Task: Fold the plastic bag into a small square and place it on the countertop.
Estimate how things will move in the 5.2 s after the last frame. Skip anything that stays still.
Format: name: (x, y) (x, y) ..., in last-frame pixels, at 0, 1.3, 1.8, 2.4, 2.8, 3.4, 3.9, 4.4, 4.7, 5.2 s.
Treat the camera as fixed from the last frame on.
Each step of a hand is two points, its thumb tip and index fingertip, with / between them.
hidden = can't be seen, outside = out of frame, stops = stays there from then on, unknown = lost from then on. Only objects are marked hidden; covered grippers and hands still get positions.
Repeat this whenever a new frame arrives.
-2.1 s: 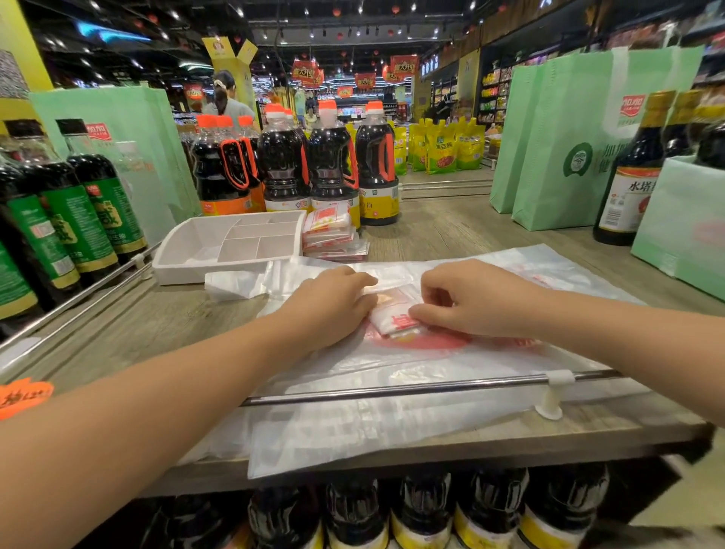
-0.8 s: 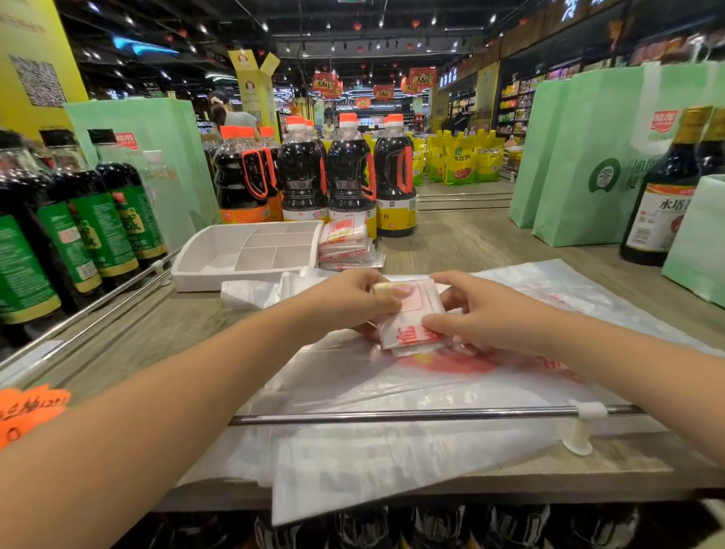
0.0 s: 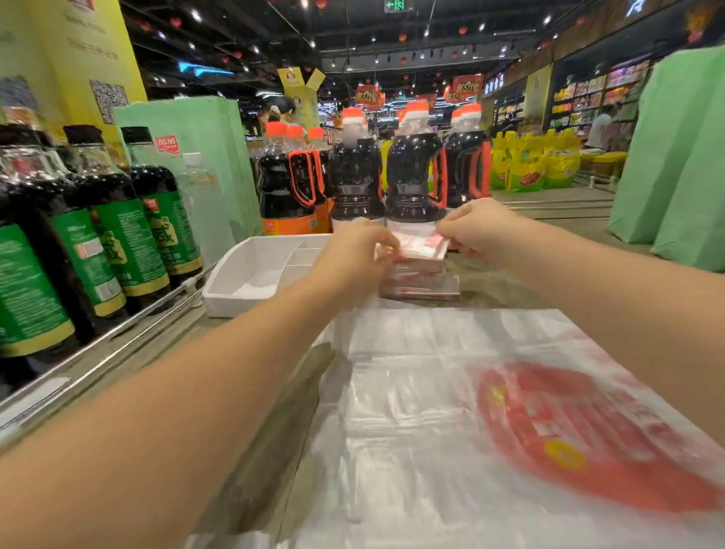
white plastic bag with red round logo: (555, 430) (555, 430) (555, 430) (518, 379) (533, 385) (520, 385) (519, 393) (522, 369) (514, 371) (510, 375)
left hand: (391, 254)/(397, 242) (387, 262)/(393, 245) (480, 295)/(468, 261) (536, 447)/(513, 381) outside/(612, 483) (492, 524)/(569, 480) (452, 472)/(507, 463) (417, 391)/(397, 384) (419, 403)/(430, 369) (422, 393)/(389, 409)
right hand: (441, 234)/(438, 239) (417, 265)/(417, 224) (535, 328)/(512, 271) (628, 464)/(578, 388) (695, 493)/(589, 391) outside/(630, 447) outside/(709, 487) outside outside/(714, 347) (716, 469)/(627, 398)

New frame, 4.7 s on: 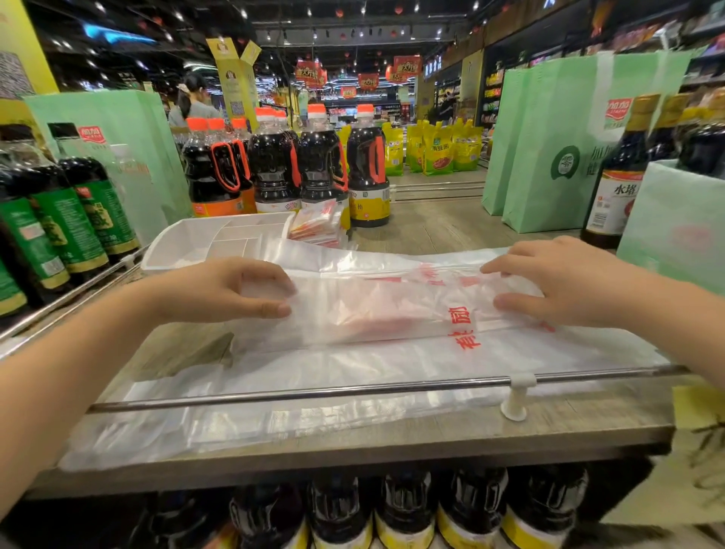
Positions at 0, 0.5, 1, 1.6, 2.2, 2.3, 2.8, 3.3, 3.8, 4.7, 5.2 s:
white plastic bag with red round logo: (383, 303) (379, 307) (378, 307) (377, 307) (374, 305) (373, 304) (373, 307) (372, 302) (370, 312) (375, 314) (376, 312)
left hand: (291, 310)/(304, 294) (293, 304)/(279, 321) (276, 313)/(249, 313) (289, 303)/(284, 298) (318, 337)/(358, 300) (320, 329)/(357, 292) (310, 329)/(335, 318) (300, 289)/(304, 276) (309, 320)/(323, 292) (330, 328)/(359, 303) (323, 316)/(350, 302)
right hand: (493, 301)/(476, 271) (453, 330)/(428, 304) (458, 328)/(435, 303) (456, 328)/(440, 302) (436, 339)/(409, 300) (430, 329)/(405, 296) (457, 326)/(432, 313) (454, 283)/(450, 253) (444, 307)/(428, 281) (427, 330)/(404, 299) (429, 320)/(414, 302)

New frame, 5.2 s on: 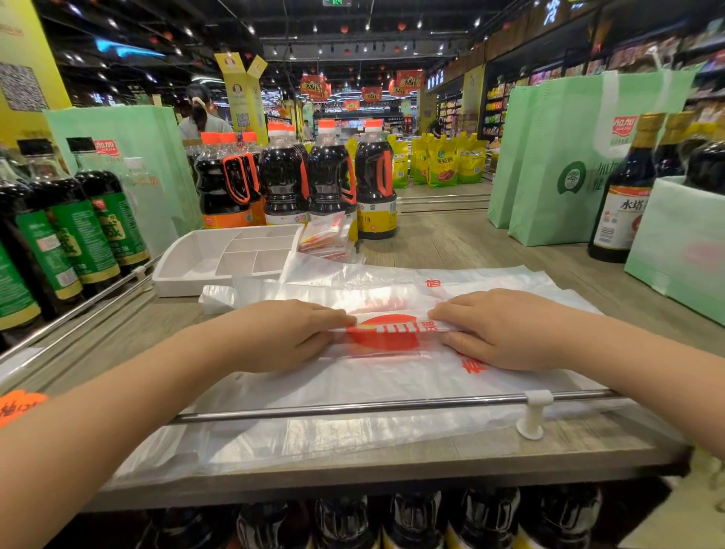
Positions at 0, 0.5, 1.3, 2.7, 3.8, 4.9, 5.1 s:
white plastic bag with red round logo: (387, 326) (387, 326) (381, 299) (385, 317) (367, 284) (410, 312) (411, 315)
left hand: (335, 330)/(362, 315) (328, 334)/(351, 324) (332, 293)/(320, 280) (332, 345)/(342, 308) (375, 250)/(373, 257) (383, 364)/(407, 342) (392, 359)/(412, 348)
right hand: (441, 334)/(425, 316) (446, 333)/(428, 314) (436, 289)/(432, 272) (443, 328)/(432, 297) (430, 317)/(411, 261) (433, 350)/(398, 334) (443, 353)/(411, 346)

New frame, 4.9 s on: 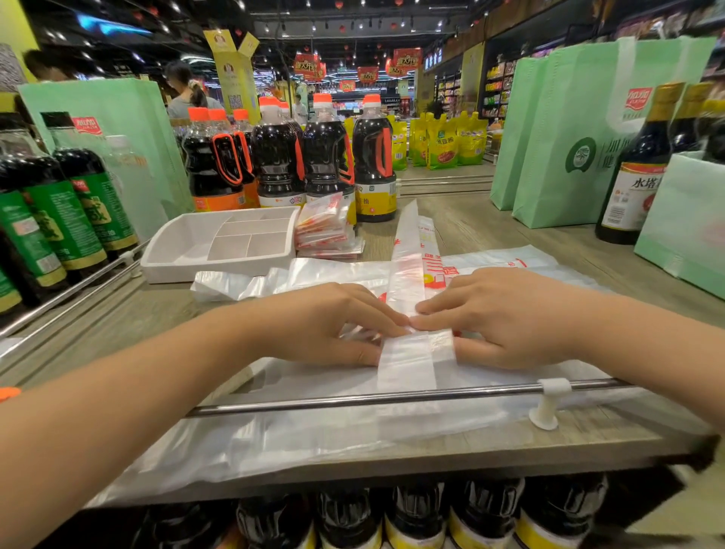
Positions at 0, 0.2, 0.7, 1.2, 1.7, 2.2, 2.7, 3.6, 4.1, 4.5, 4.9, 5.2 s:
white plastic bag with red round logo: (413, 297) (415, 299) (420, 296) (416, 293) (424, 290) (426, 290) (420, 280) (411, 283) (408, 291) (413, 293) (417, 303) (421, 305)
left hand: (386, 352)/(410, 328) (395, 346)/(415, 334) (409, 332)/(416, 336) (418, 330)/(393, 260) (396, 339)/(409, 313) (405, 333)/(414, 305) (407, 326)/(396, 310) (399, 300)/(375, 319) (399, 304)/(383, 295) (404, 321)/(403, 288) (397, 346)/(396, 291) (399, 346)/(403, 292)
right hand: (439, 337)/(401, 320) (450, 339)/(415, 332) (442, 332)/(438, 331) (424, 330)/(449, 286) (435, 326)/(438, 317) (445, 330)/(428, 305) (442, 298)/(439, 315) (427, 302)/(431, 259) (428, 305)/(432, 303) (424, 320)/(417, 288) (437, 344)/(422, 304) (439, 344)/(422, 308)

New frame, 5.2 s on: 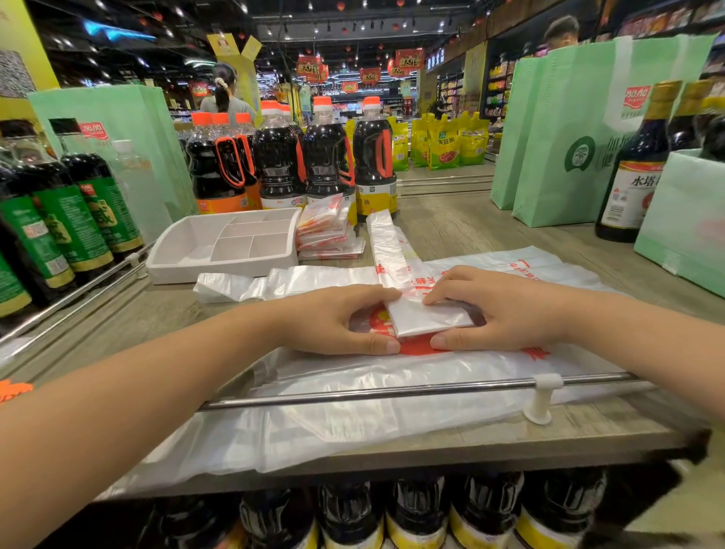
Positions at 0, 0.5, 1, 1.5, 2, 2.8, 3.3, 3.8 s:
white plastic bag with red round logo: (419, 303) (421, 297) (410, 277) (403, 277) (387, 278) (389, 278) (407, 287) (402, 303)
left hand: (398, 343)/(402, 291) (400, 318)/(409, 309) (388, 289)/(401, 285) (394, 286)/(382, 265) (378, 284)/(361, 257) (367, 303)/(376, 283) (383, 300)/(403, 276) (381, 342)/(397, 294)
right hand: (436, 342)/(421, 307) (436, 313)/(427, 312) (431, 288)/(424, 281) (422, 293)/(419, 240) (407, 301)/(400, 281) (410, 302)/(403, 276) (435, 301)/(419, 295) (438, 327)/(406, 313)

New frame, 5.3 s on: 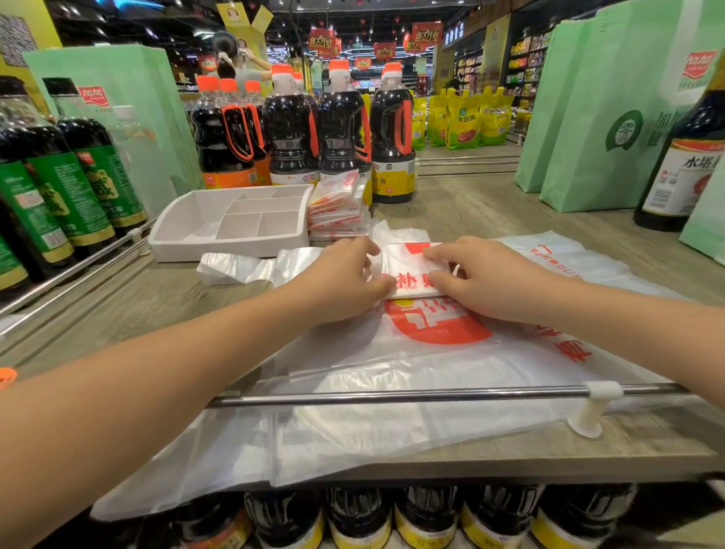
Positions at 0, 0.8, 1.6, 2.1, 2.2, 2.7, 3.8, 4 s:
white plastic bag with red round logo: (412, 269) (416, 270) (415, 276) (424, 270) (420, 259) (408, 270) (401, 293) (404, 298)
left hand: (399, 276)/(382, 249) (397, 286)/(393, 247) (401, 292)/(403, 269) (398, 284)/(405, 271) (398, 267)/(406, 261) (396, 265)/(379, 239) (399, 293)/(390, 261) (397, 291)/(388, 261)
right hand: (428, 271)/(421, 249) (437, 281)/(427, 252) (426, 291)/(421, 269) (446, 276)/(440, 273) (438, 262)/(431, 252) (426, 276)/(436, 256) (412, 298)/(400, 265) (414, 296)/(400, 267)

